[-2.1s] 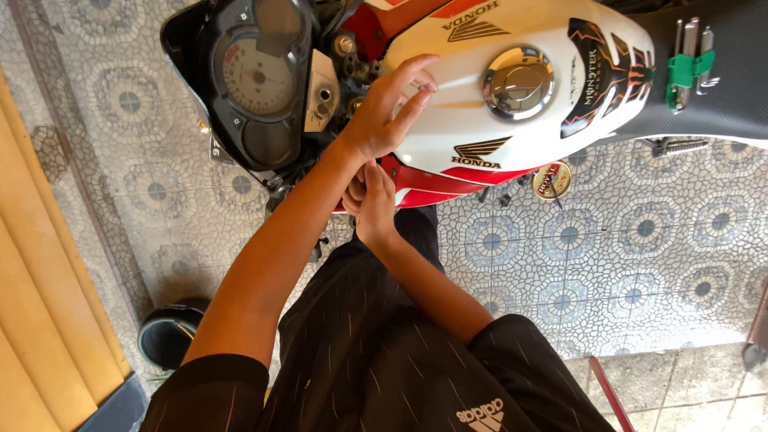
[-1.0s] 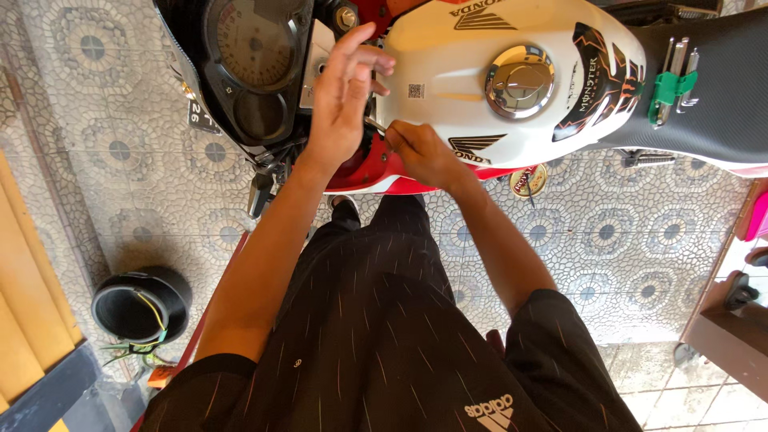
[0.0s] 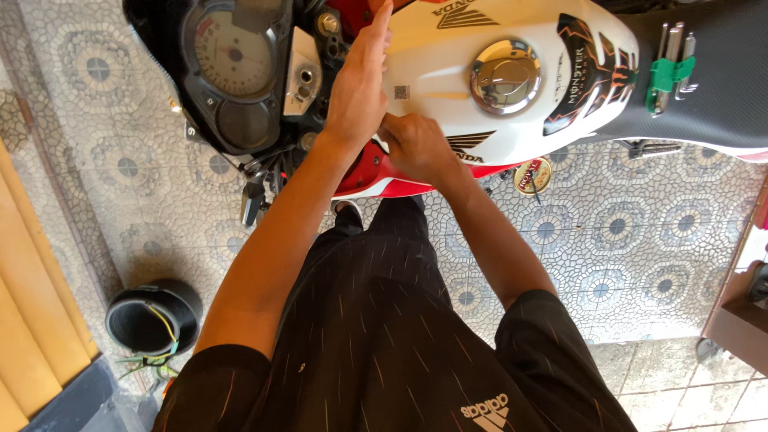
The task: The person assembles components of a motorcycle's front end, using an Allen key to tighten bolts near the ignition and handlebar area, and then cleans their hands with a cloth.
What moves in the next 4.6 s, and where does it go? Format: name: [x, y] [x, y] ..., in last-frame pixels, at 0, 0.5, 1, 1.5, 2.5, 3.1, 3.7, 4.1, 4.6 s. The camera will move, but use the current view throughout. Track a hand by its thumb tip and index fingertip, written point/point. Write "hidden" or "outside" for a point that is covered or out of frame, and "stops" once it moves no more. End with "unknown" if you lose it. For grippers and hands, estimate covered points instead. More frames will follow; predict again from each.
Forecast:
left hand: [375, 75]/[385, 7] [373, 83]/[405, 10] [393, 76]/[389, 20] [380, 64]/[382, 24] [380, 66]/[382, 32] [380, 61]/[384, 33] [390, 59]/[393, 34] [382, 60]/[386, 36] [384, 56]/[387, 31]
right hand: [384, 135]/[383, 134] [372, 145]/[368, 132] [351, 146]/[343, 150] [355, 135]/[378, 150] [356, 138]/[379, 154] [355, 135]/[379, 153] [354, 131]/[376, 152] stops

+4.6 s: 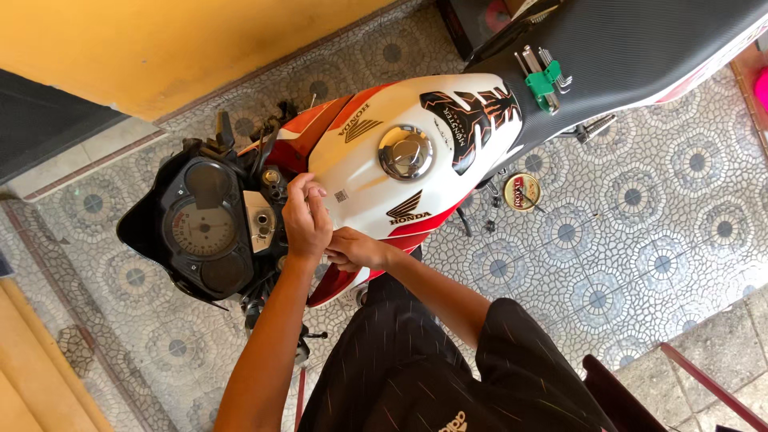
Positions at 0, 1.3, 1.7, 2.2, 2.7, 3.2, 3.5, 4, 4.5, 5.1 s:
silver Allen key: hidden [310, 237] [306, 237] [295, 240] hidden hidden hidden hidden hidden [306, 249]
left hand: [315, 189]/[312, 174] [276, 274]/[270, 264] [257, 274]/[244, 263] [257, 224]/[234, 213] [293, 196]/[274, 171] [312, 211]/[313, 172] [331, 204]/[325, 175] [342, 201]/[340, 172] [342, 198]/[340, 170] [240, 221]/[234, 190]
right hand: [323, 242]/[344, 252] [320, 243]/[329, 258] [316, 240]/[320, 258] [302, 242]/[314, 252] [312, 262]/[311, 265] [311, 262]/[315, 280] [317, 251]/[327, 268] [325, 250]/[331, 270] [323, 258]/[324, 273] [312, 257]/[306, 274]

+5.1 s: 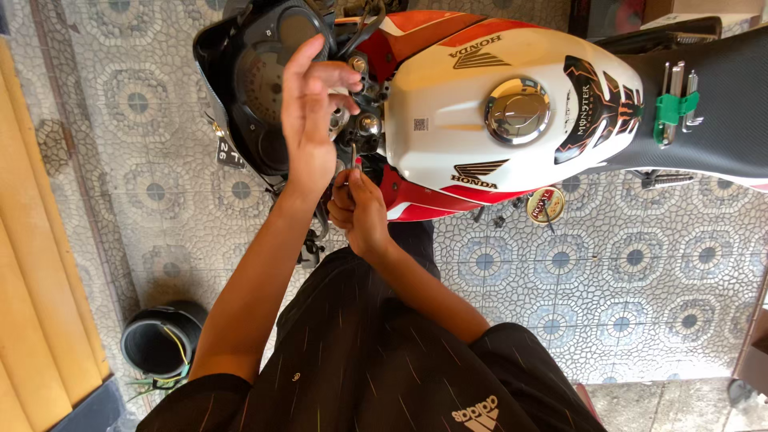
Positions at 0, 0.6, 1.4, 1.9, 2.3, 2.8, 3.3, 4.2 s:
left hand: [314, 90]/[319, 44] [319, 125]/[321, 85] [399, 99]/[402, 61] [401, 111]/[405, 70] [403, 108]/[408, 70] [401, 105]/[406, 68] [403, 101]/[413, 67] [386, 90]/[397, 63]
right hand: [357, 167]/[343, 183] [381, 157]/[383, 173] [378, 161]/[385, 181] [374, 163]/[392, 178] [374, 160]/[386, 177] [373, 157]/[381, 178] [371, 158]/[379, 178] [374, 153]/[385, 171]

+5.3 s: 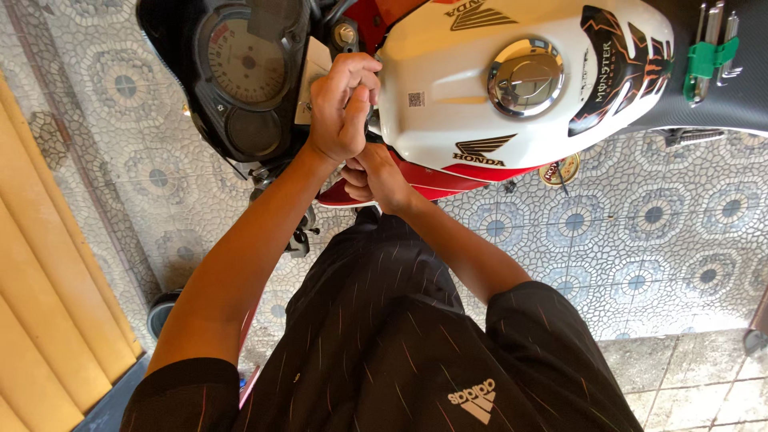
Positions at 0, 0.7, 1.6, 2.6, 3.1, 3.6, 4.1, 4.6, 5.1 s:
silver Allen key: hidden hidden hidden [348, 156] hidden hidden hidden [356, 158] [334, 150]
left hand: [365, 85]/[374, 65] [370, 87]/[378, 66] [364, 74]/[373, 51] [280, 123]/[281, 88] [377, 126]/[384, 98] [383, 124]/[390, 94] [402, 124]/[406, 96] [272, 130]/[271, 89] [294, 109]/[289, 70]
right hand: [354, 141]/[371, 167] [357, 146]/[369, 171] [353, 146]/[366, 167] [362, 162]/[365, 191] [355, 183]/[363, 202] [350, 182]/[350, 200] [380, 182]/[378, 196] [370, 169]/[377, 194] [346, 156]/[355, 182]

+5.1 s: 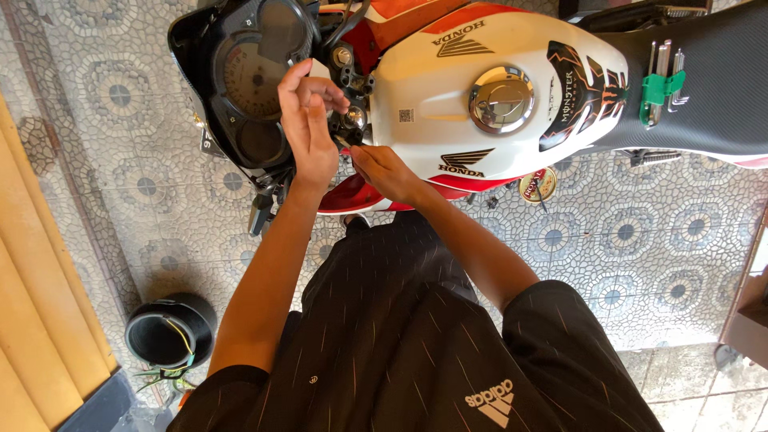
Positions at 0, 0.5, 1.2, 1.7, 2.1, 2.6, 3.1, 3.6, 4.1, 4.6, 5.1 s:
silver Allen key: [343, 143] [364, 137] hidden hidden hidden hidden hidden hidden hidden hidden hidden
left hand: [316, 98]/[310, 63] [347, 92]/[340, 58] [348, 99]/[340, 66] [348, 113]/[337, 82] [351, 108]/[340, 76] [359, 103]/[348, 68] [357, 102]/[346, 67] [349, 101]/[345, 68] [347, 95]/[339, 60] stops
right hand: [355, 148]/[362, 173] [355, 154]/[361, 165] [358, 157]/[360, 160] [359, 161]/[365, 162] [358, 166]/[363, 164] [362, 163]/[362, 166] [355, 151]/[362, 157] [352, 156]/[356, 154] [350, 156]/[356, 157] [349, 152]/[354, 152] [349, 151]/[353, 151]

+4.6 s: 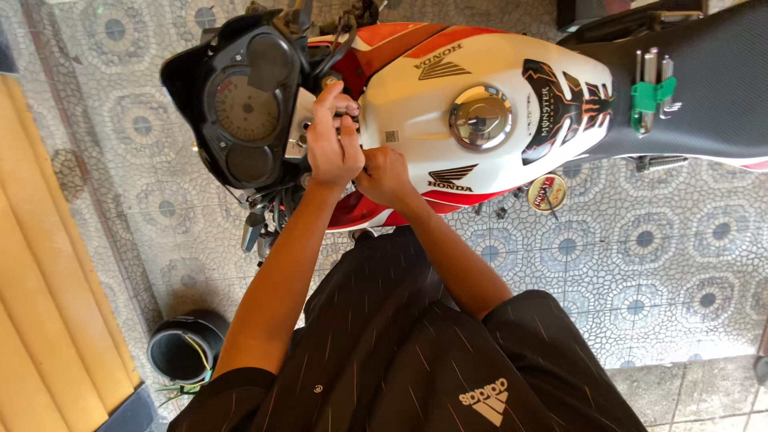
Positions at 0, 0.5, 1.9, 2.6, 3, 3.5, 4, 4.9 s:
silver Allen key: hidden hidden hidden [369, 230] [524, 273] [731, 370] outside hidden
left hand: [346, 114]/[340, 84] [345, 111]/[337, 80] [321, 119]/[309, 81] [263, 284]/[256, 244] [313, 323]/[339, 282] [412, 389]/[433, 352] [497, 410]/[510, 371] [539, 388]/[520, 349]
right hand: [354, 166]/[359, 166] [354, 165]/[358, 165] [342, 159]/[353, 169] [392, 242]/[392, 251] [532, 289]/[514, 296] [725, 383]/[701, 380] outside [679, 223]/[676, 241]

